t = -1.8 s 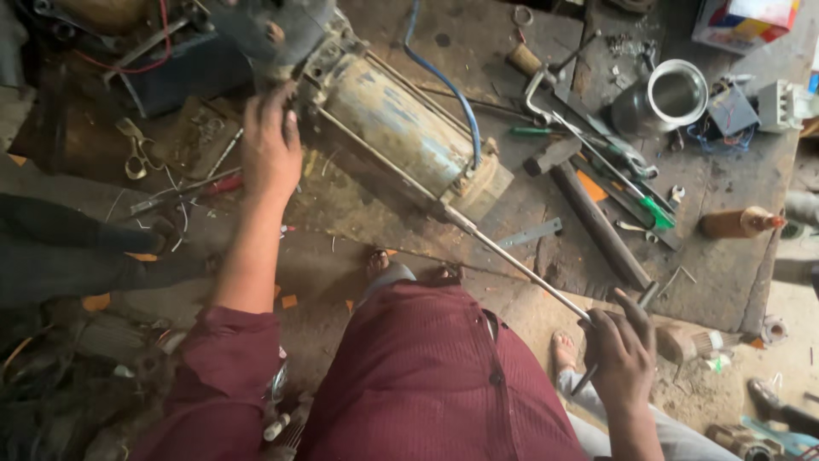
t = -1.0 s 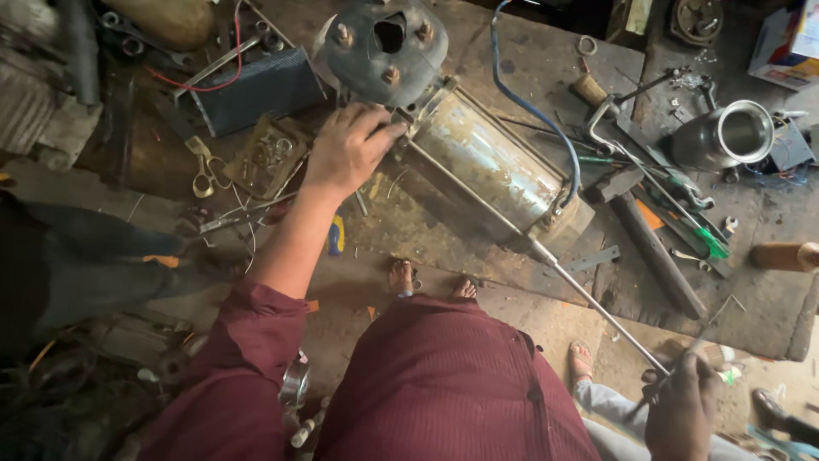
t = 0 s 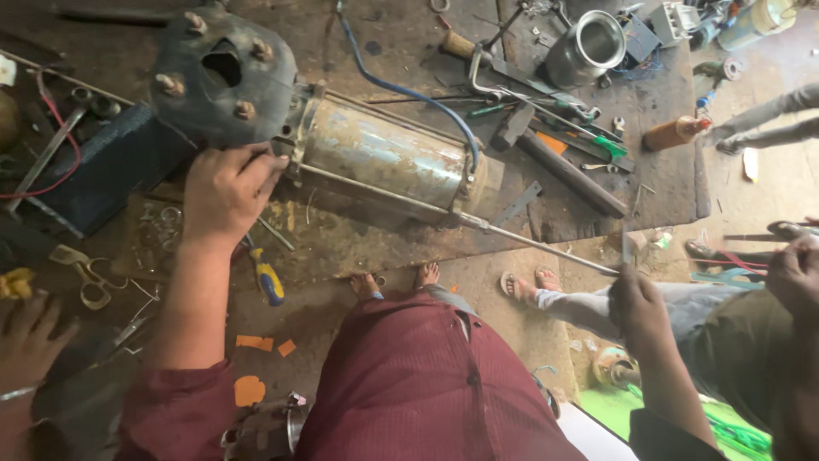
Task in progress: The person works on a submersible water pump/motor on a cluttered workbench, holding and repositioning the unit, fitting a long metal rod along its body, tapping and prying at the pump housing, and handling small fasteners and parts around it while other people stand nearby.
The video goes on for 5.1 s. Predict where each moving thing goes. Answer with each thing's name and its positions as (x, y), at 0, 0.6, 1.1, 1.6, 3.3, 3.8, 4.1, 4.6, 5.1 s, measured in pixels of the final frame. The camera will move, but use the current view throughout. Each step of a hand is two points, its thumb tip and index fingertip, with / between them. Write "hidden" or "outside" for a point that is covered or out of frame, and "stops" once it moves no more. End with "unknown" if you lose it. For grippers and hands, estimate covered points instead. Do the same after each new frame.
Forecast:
submersible pump with blue cable: (348, 143) (352, 146) (345, 145) (336, 147) (363, 132) (384, 150) (371, 146) (360, 147) (360, 147)
T-handle socket wrench: (550, 250) (554, 269) (562, 271) (559, 258) hidden (595, 252) (580, 255) (581, 275) (545, 253)
left hand: (278, 165)/(278, 159) (275, 176)/(282, 166) (274, 180)/(282, 168) (270, 179)/(270, 175) (267, 166)/(275, 148) (271, 177)/(288, 156) (271, 178)/(285, 154) (519, 255)/(532, 246) (690, 276)/(685, 252)
right hand: (626, 266)/(614, 281) (637, 306)/(627, 300) (644, 328)/(646, 278) (644, 272)/(626, 288) unknown

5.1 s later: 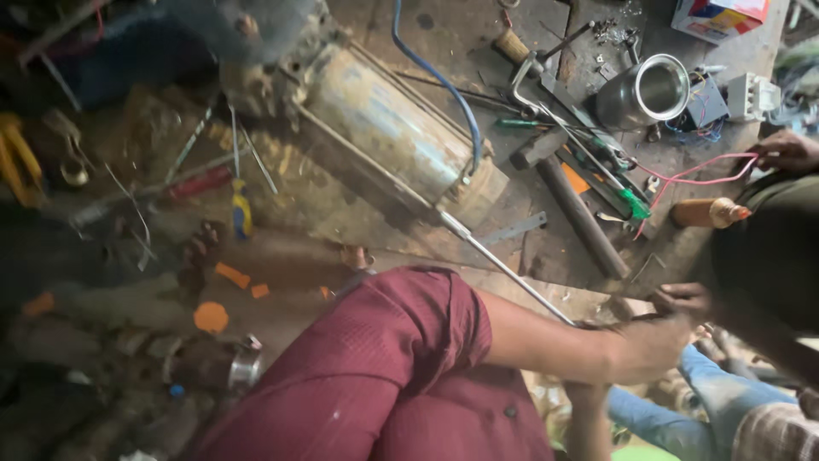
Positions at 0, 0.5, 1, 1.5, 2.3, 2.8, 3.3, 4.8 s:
submersible pump with blue cable: (365, 109) (365, 109) (365, 109) (365, 109) (365, 109) (365, 109) (365, 109) (333, 98)
T-handle socket wrench: (518, 279) (499, 271) (493, 270) (537, 278) (510, 261) (510, 259) (511, 268) (552, 317)
left hand: (646, 350)/(651, 326) (636, 350)/(630, 342) (648, 356)/(630, 336) (599, 371)/(563, 330) (548, 333)/(594, 344) (596, 394)/(627, 369) (607, 385)/(619, 368) (480, 181)/(472, 180)
right hand: (591, 331)/(598, 320) (589, 323)/(576, 312) (579, 338)/(574, 334) (601, 339)/(640, 292) (575, 317)/(583, 314) (585, 298)/(586, 300) (582, 303)/(586, 294) (555, 369)/(564, 363)

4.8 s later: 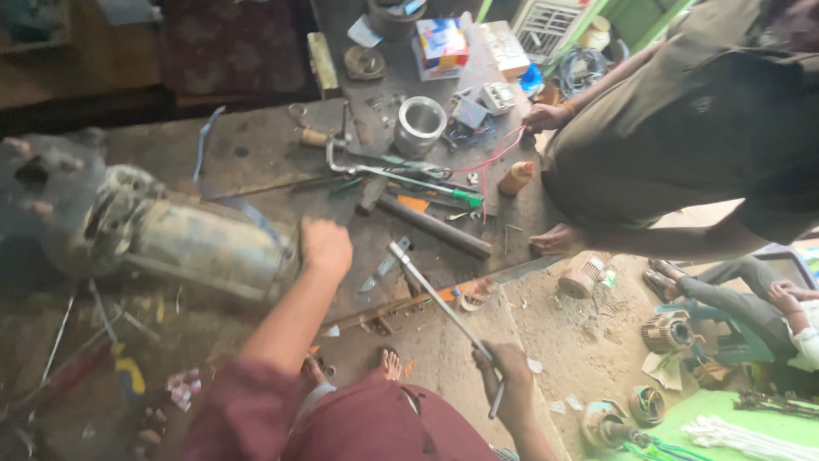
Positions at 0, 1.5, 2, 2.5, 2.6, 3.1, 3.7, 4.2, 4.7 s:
submersible pump with blue cable: (173, 237) (183, 234) (201, 257) (198, 265) (199, 257) (218, 248) (183, 245) (138, 218) (185, 202)
T-handle socket wrench: (450, 314) (426, 314) (425, 341) (415, 329) (415, 329) (405, 296) (370, 230) (309, 214) (309, 214)
left hand: (339, 241)/(336, 244) (372, 267)/(371, 261) (287, 242)/(273, 243) (286, 263)/(265, 269) (282, 266)/(262, 276) (293, 234)/(281, 231) (116, 156)/(84, 127) (91, 185)/(82, 122) (105, 183)/(41, 173)
right hand: (477, 356)/(481, 346) (442, 328)/(442, 320) (460, 378)/(458, 369) (452, 359)/(450, 350) (452, 362)/(451, 352) (439, 334)/(440, 317) (424, 274)/(400, 236) (302, 307)/(318, 270) (340, 185)/(341, 165)

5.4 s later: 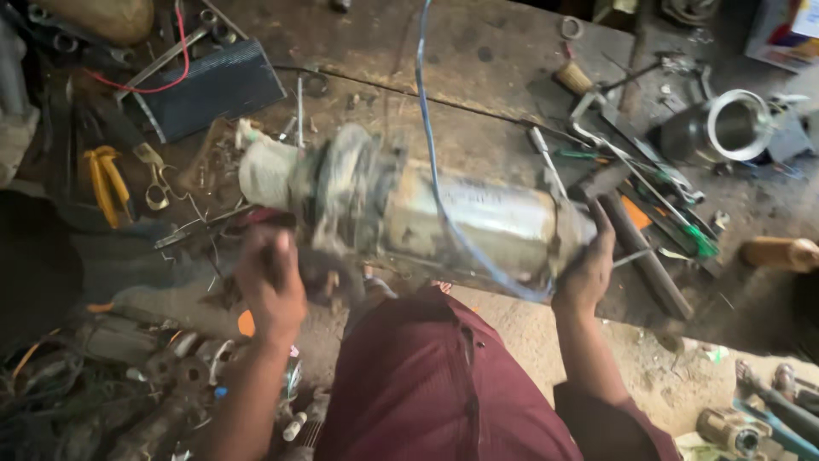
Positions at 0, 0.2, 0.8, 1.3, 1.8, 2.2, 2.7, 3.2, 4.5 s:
submersible pump with blue cable: (429, 211) (420, 222) (415, 212) (423, 174) stops
long threaded tie rod: outside outside outside outside outside outside outside (374, 243) (539, 323)
left hand: (287, 230)/(289, 234) (282, 271)/(287, 272) (280, 259)/(288, 264) (282, 150)/(288, 163) (236, 57)/(236, 49) (251, 25)/(259, 30) outside (257, 183)/(240, 163) (430, 269)/(456, 208)
right hand: (607, 231)/(594, 202) (600, 253)/(596, 217) (583, 280)/(588, 242) (551, 290)/(575, 258) (568, 295)/(586, 272) (561, 339)/(578, 325) (560, 354)/(574, 339) (494, 299)/(465, 293) (585, 337)/(567, 337)

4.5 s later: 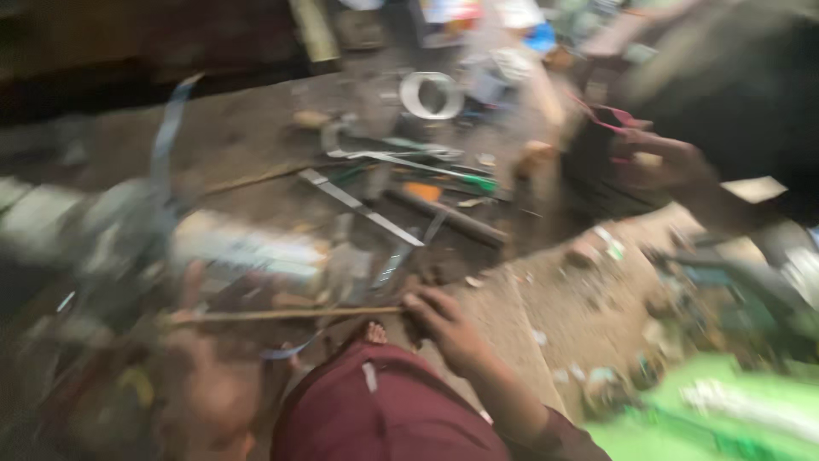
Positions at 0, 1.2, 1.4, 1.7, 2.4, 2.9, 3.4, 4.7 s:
submersible pump with blue cable: (179, 250) (179, 250) (179, 250) (179, 250) (179, 250) (179, 250) (179, 250) (219, 256)
long threaded tie rod: (292, 314) (267, 315) (249, 328) (241, 334) (332, 299) (379, 253) (368, 245) (352, 243)
left hand: (170, 328)/(195, 266) (209, 285)/(243, 265) (220, 302)/(253, 287) (231, 309)/(272, 298) (321, 285)/(343, 277) (263, 268)/(268, 259) (286, 273)/(281, 266) (321, 235)/(323, 236)
right hand: (412, 301)/(404, 310) (374, 292)/(369, 292) (362, 328)/(361, 301) (346, 346)/(350, 325) (394, 316)/(391, 315) (403, 273)/(401, 260) (400, 254)/(394, 246) (431, 248)/(429, 238)

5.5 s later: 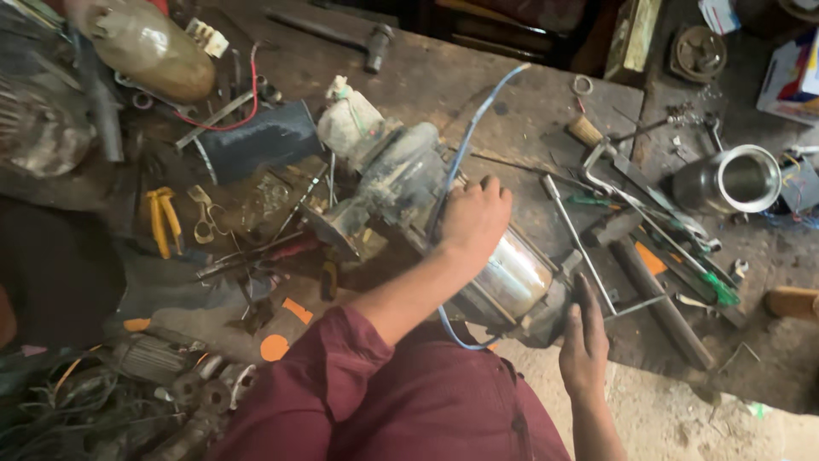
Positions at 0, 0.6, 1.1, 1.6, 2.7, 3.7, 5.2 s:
submersible pump with blue cable: (448, 224) (449, 220) (446, 222) (423, 218) (426, 215) (446, 216) (462, 221)
long threaded tie rod: (531, 247) (526, 241) (521, 241) (502, 229) (504, 231) (507, 227) (515, 220)
left hand: (492, 208)/(496, 199) (496, 211)/(499, 208) (459, 201)/(466, 192) (443, 171)/(441, 165) (442, 171)/(441, 169) (435, 153)/(431, 148) (456, 141)/(459, 149)
right hand: (576, 308)/(583, 279) (568, 312)/(583, 278) (577, 306)/(584, 276) (569, 302)/(570, 291) (579, 312)/(583, 291) (571, 281)/(577, 273) (590, 270)/(587, 274)

